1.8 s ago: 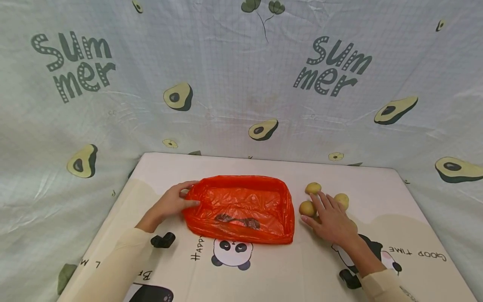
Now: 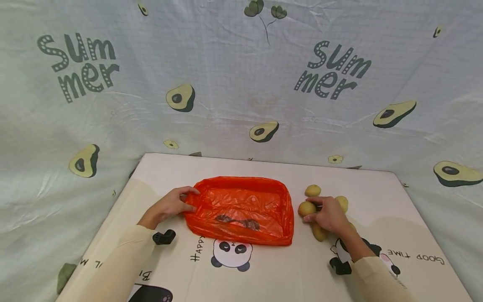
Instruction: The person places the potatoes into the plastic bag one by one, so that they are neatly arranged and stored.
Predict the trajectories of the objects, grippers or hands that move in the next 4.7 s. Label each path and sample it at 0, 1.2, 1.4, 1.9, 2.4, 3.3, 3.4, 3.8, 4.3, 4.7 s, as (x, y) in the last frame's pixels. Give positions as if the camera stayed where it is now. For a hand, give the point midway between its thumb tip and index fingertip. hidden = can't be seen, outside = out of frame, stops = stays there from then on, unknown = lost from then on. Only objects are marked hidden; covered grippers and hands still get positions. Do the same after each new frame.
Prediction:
small round yellow potato: (307, 210) (299, 204) (297, 203) (291, 201) (286, 200) (275, 198) (273, 198) (268, 197) (261, 197) (254, 195)
right hand: (302, 209) (293, 205) (291, 203) (286, 202) (280, 200) (269, 198) (267, 198) (262, 198) (255, 198) (249, 196)

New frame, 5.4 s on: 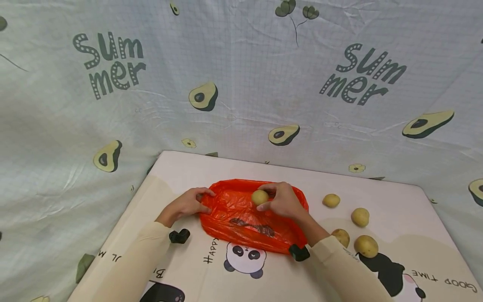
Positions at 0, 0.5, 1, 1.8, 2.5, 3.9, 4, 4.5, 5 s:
small round yellow potato: (260, 198) (255, 197) (251, 196) (242, 194) (237, 191) (230, 190) stops
right hand: (254, 199) (249, 198) (244, 197) (235, 195) (231, 191) (224, 189) stops

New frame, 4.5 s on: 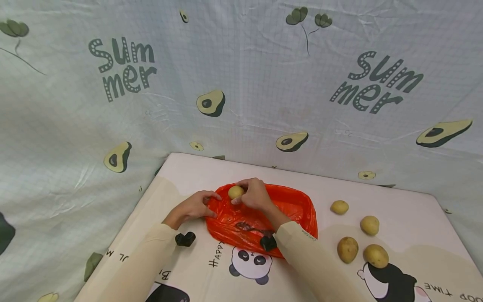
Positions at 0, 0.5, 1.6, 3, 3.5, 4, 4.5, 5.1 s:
right hand: (230, 192) (231, 192) (228, 195) (229, 196) (237, 192) (250, 189) (261, 186) (276, 186)

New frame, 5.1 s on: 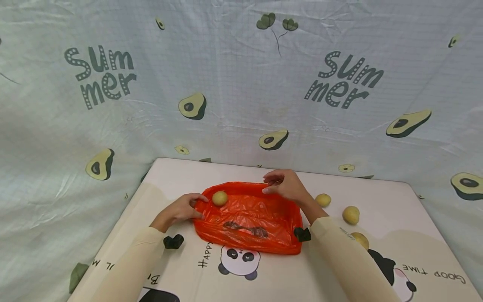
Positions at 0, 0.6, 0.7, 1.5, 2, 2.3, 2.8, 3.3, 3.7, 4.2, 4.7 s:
right hand: (260, 184) (276, 183) (279, 184) (299, 187) (306, 189) (311, 189) (316, 191) (317, 196) stops

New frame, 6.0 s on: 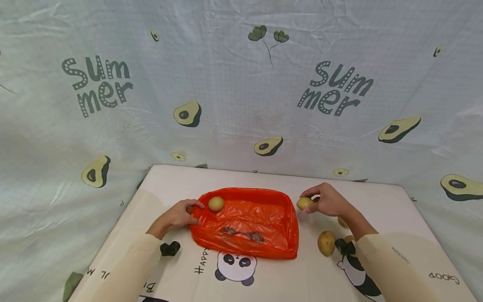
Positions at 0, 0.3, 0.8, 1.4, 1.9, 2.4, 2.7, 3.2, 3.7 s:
small oval yellow potato: (305, 204) (301, 204) (289, 206) (278, 207) (272, 208) (264, 206) (260, 205) (253, 204) (246, 204)
right hand: (297, 205) (293, 205) (281, 208) (270, 210) (264, 210) (256, 208) (252, 208) (245, 207) (238, 206)

